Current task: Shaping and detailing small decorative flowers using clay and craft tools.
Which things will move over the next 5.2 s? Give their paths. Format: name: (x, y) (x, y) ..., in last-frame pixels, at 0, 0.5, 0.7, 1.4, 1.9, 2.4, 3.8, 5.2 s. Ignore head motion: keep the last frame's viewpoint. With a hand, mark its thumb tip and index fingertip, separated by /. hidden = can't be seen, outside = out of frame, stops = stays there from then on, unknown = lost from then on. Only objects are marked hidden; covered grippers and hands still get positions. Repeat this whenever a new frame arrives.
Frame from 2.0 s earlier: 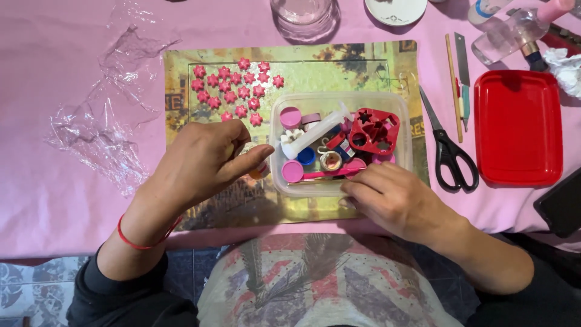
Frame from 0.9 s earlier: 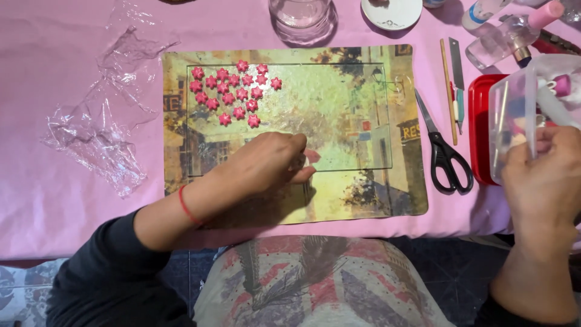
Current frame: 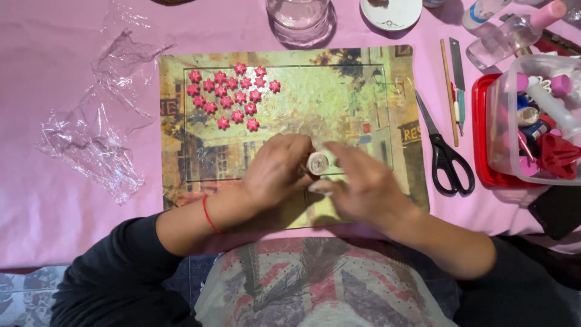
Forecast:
small orange bottle: (309, 166) (310, 172) (316, 159) (310, 164) (312, 170) (298, 152) (318, 154) (310, 160)
white bottle cap: (318, 163) (321, 166) (345, 148) (390, 149) stops
thin red stick tool: (453, 92) (453, 92) (453, 92) (453, 92) hidden hidden (446, 91) (324, 163)
left hand: (316, 176)/(309, 157) (320, 184)/(311, 170) (321, 175)/(317, 164) (319, 171)/(306, 157) (313, 179)/(301, 166) (324, 167)/(311, 166) (321, 168)/(331, 133) (301, 164)/(328, 152)
right hand: (317, 181)/(329, 150) (312, 171)/(319, 156) (343, 151)/(335, 137) (419, 121)/(409, 113) (460, 113)/(462, 106) (464, 111)/(458, 94) (456, 101)/(451, 103) (343, 180)/(352, 173)

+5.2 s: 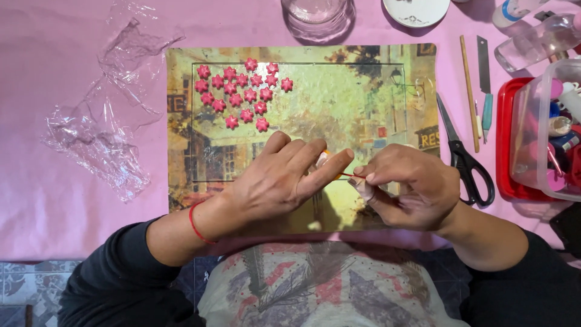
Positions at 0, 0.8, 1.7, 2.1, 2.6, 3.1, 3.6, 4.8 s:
thin red stick tool: (350, 175) (352, 173) (354, 169) (355, 168) (350, 164) (351, 163) (356, 159) (420, 152)
left hand: (315, 165)/(345, 154) (319, 163)/(347, 152) (316, 161)/(348, 150) (318, 161)/(347, 148) (318, 159)/(347, 146) (319, 161)/(347, 147) (324, 168)/(339, 129) (345, 172)/(340, 148)
right hand: (358, 183)/(370, 178) (348, 179)/(359, 182) (358, 178)/(371, 172) (354, 175)/(368, 173) (359, 165)/(375, 162) (360, 160)/(381, 156) (369, 152)/(388, 141) (429, 150)/(426, 154)

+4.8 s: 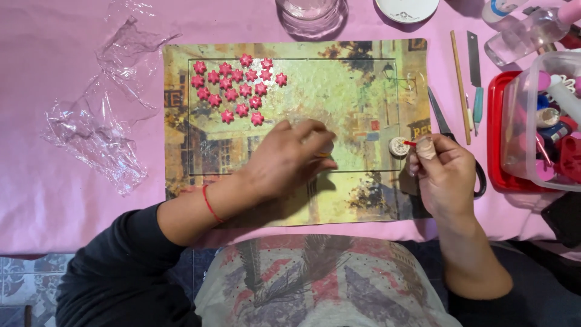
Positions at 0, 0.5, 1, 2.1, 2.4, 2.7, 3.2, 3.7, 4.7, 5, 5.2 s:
small orange bottle: (323, 156) (323, 153) (323, 149) (335, 131) (370, 131) (408, 132) (478, 133) (462, 162) (448, 169) hidden hidden
white bottle cap: (399, 146) (366, 144) (330, 143) (344, 123) (376, 122) (410, 121) (471, 119) (467, 160) (454, 170) (456, 168) (458, 166)
thin red stick tool: (411, 144) (457, 138) (431, 140) (415, 152) (442, 159) (464, 161) (497, 139) (514, 122) (452, 119) stops
left hand: (337, 163)/(331, 141) (409, 137)/(391, 141) (333, 154)/(337, 136) (351, 135)/(342, 127) (462, 86)/(456, 74) (473, 84)/(470, 75) (480, 129)/(480, 111) (460, 175)/(485, 142) (448, 175)/(453, 171) (464, 184)/(449, 175) (464, 188)/(463, 180)
right hand: (420, 142)/(417, 145) (460, 140)/(458, 146) (439, 142)/(433, 145) (423, 149)/(415, 152) (450, 160)/(441, 163) (469, 161)/(462, 161) (539, 145)/(522, 144) (505, 136)/(501, 145) (463, 124)/(455, 124) (469, 127)/(461, 123) (472, 131)/(465, 125)

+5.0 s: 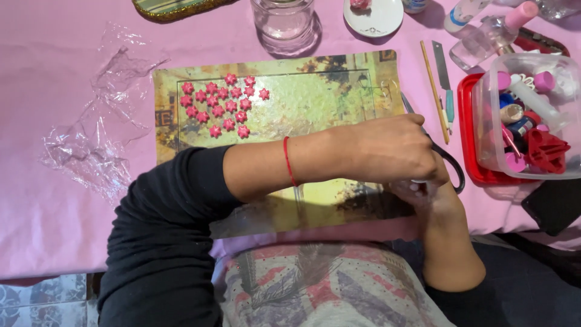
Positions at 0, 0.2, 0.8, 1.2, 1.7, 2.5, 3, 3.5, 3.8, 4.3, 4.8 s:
thin red stick tool: (421, 122) (421, 120) (422, 115) (417, 118) (416, 116) (413, 113) (411, 116) (408, 118) (406, 118) (405, 117) (410, 115)
left hand: (431, 181)/(417, 174) (431, 185)/(429, 178) (421, 170)/(450, 152) (420, 155)/(415, 163) (417, 180)/(414, 172) (418, 154)/(420, 155) (406, 150)/(406, 157) (412, 154)/(403, 164) (410, 154)/(402, 165) (425, 168)/(426, 157) (413, 154)/(414, 152)
right hand: (438, 130)/(430, 127) (440, 134)/(433, 129) (429, 129)/(426, 119) (420, 133)/(421, 118) (419, 130)/(414, 138) (421, 118)/(420, 128) (423, 125)/(411, 136) (421, 130)/(416, 142) (417, 132)/(414, 146) (419, 128)/(414, 143) (421, 123)/(413, 138)

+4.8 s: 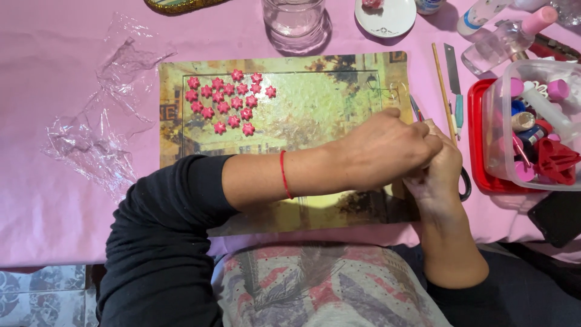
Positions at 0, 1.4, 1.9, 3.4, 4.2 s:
small orange bottle: hidden hidden (411, 145) (412, 142) (426, 128)
white bottle cap: hidden hidden (416, 139) (405, 135) (426, 122)
thin red stick tool: (419, 116) (411, 115) hidden (425, 103) hidden
left hand: (423, 156)/(423, 154) (407, 147)/(423, 147) (415, 151)/(424, 131) (407, 152)/(399, 129) (433, 136)/(431, 119)
right hand: (430, 125)/(422, 139) (415, 123)/(413, 129) (419, 122)/(412, 130) (432, 110)/(422, 121) (474, 115)/(464, 119)

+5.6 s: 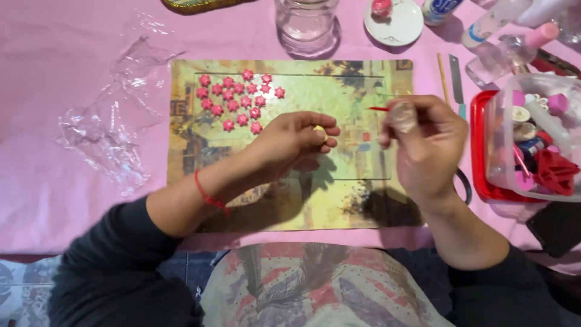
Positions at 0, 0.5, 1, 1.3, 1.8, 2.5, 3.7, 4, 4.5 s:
thin red stick tool: (381, 109) (327, 140) (322, 144) (321, 146) (317, 148) (321, 150) (321, 156) (325, 149) (321, 151)
yellow clay piece: (320, 134) (299, 136) (303, 148) (311, 148) (311, 153) (310, 151) (311, 153) (313, 158) (313, 159)
left hand: (319, 140)/(333, 125) (302, 135)/(315, 132) (306, 164)/(320, 135) (314, 164)/(323, 132) (320, 168)/(320, 138) (320, 167)/(319, 139) (320, 168)/(317, 142) stops
right hand: (393, 108)/(394, 107) (336, 134)/(335, 134) (332, 141)/(332, 139) (332, 138)/(331, 137) (325, 140)/(325, 142) (333, 144)/(328, 148) (337, 151)/(328, 157) (336, 146)/(331, 149) (332, 148)/(327, 152)

